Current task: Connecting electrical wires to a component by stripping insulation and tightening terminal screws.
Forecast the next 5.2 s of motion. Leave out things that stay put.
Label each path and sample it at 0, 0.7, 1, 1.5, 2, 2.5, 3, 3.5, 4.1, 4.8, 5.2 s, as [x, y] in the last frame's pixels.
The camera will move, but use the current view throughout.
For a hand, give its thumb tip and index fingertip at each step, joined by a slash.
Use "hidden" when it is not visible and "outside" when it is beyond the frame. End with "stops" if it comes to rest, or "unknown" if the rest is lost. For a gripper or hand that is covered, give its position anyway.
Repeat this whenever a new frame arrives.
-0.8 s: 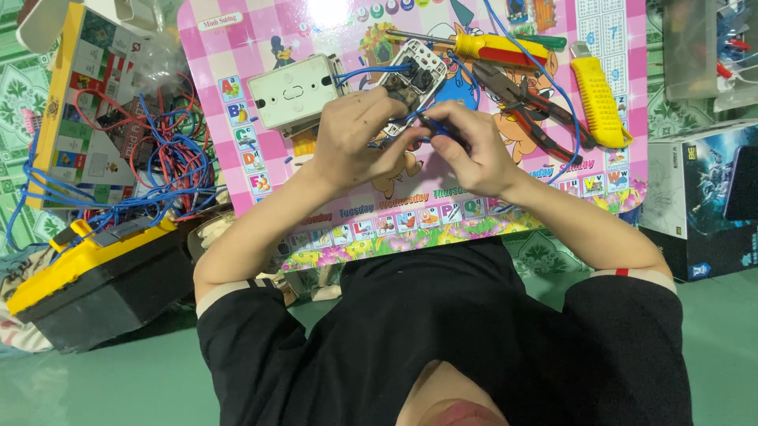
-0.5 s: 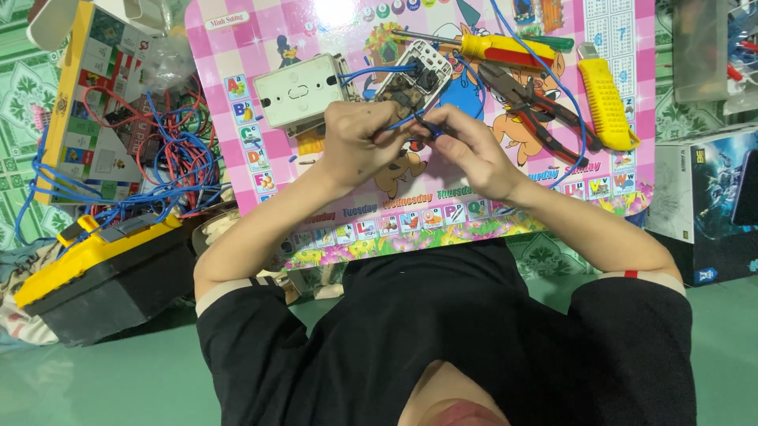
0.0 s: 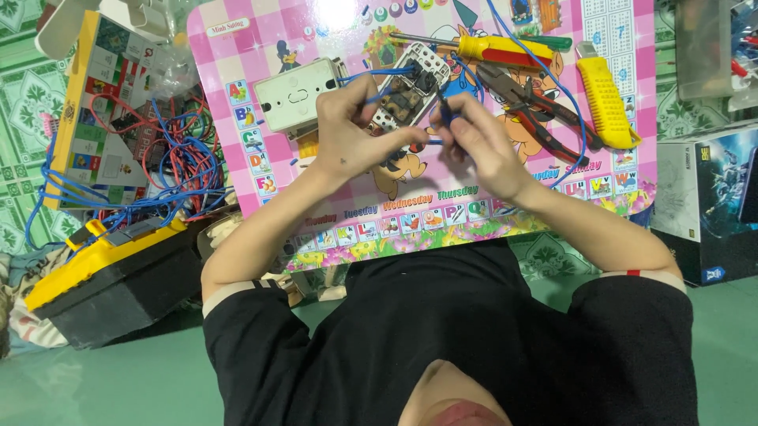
blue-handled wire cutters: [448, 116] [494, 102] [493, 129] [472, 133] [457, 124] stops
short blue wire: [379, 97] [416, 117] [420, 105] [420, 102] [419, 101] [419, 98] [421, 98] [423, 99] [423, 100] [423, 101] [424, 106]
left hand: [429, 133]/[361, 124] [416, 116]/[402, 123] [416, 106]/[422, 80] [397, 116]/[430, 98] [413, 103]/[416, 96] [413, 102]/[415, 95] [414, 102]/[415, 92] [418, 105]/[420, 96] [415, 106]/[419, 95] stops
right hand: [451, 123]/[435, 123] [456, 129]/[451, 112] [453, 137]/[457, 114] [445, 142]/[436, 114] [444, 130]/[441, 95] [442, 132]/[440, 97] [443, 128]/[442, 93] [440, 129]/[441, 96] [442, 130]/[443, 103] [439, 129]/[438, 107] [438, 124]/[442, 123]

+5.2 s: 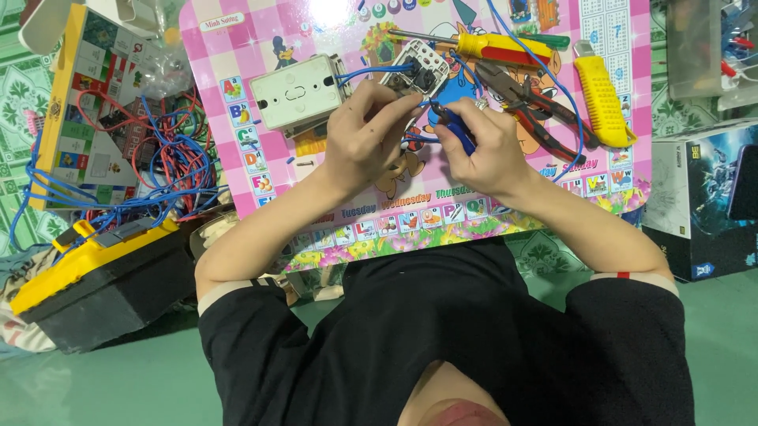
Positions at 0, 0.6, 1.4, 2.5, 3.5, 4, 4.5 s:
short blue wire: [422, 105] [420, 106] [416, 111] [415, 111] [408, 119] [408, 116] [384, 126]
left hand: [409, 101]/[420, 96] [409, 102]/[410, 98] [407, 105]/[406, 117] [408, 106]/[401, 110] [423, 122]/[412, 120] [424, 118]/[414, 119] [425, 122]/[376, 132]
right hand: [435, 124]/[439, 122] [433, 126]/[443, 111] [428, 131]/[438, 116] [428, 129]/[440, 109] [429, 139]/[433, 112] [427, 134]/[432, 107] [430, 138]/[429, 120]

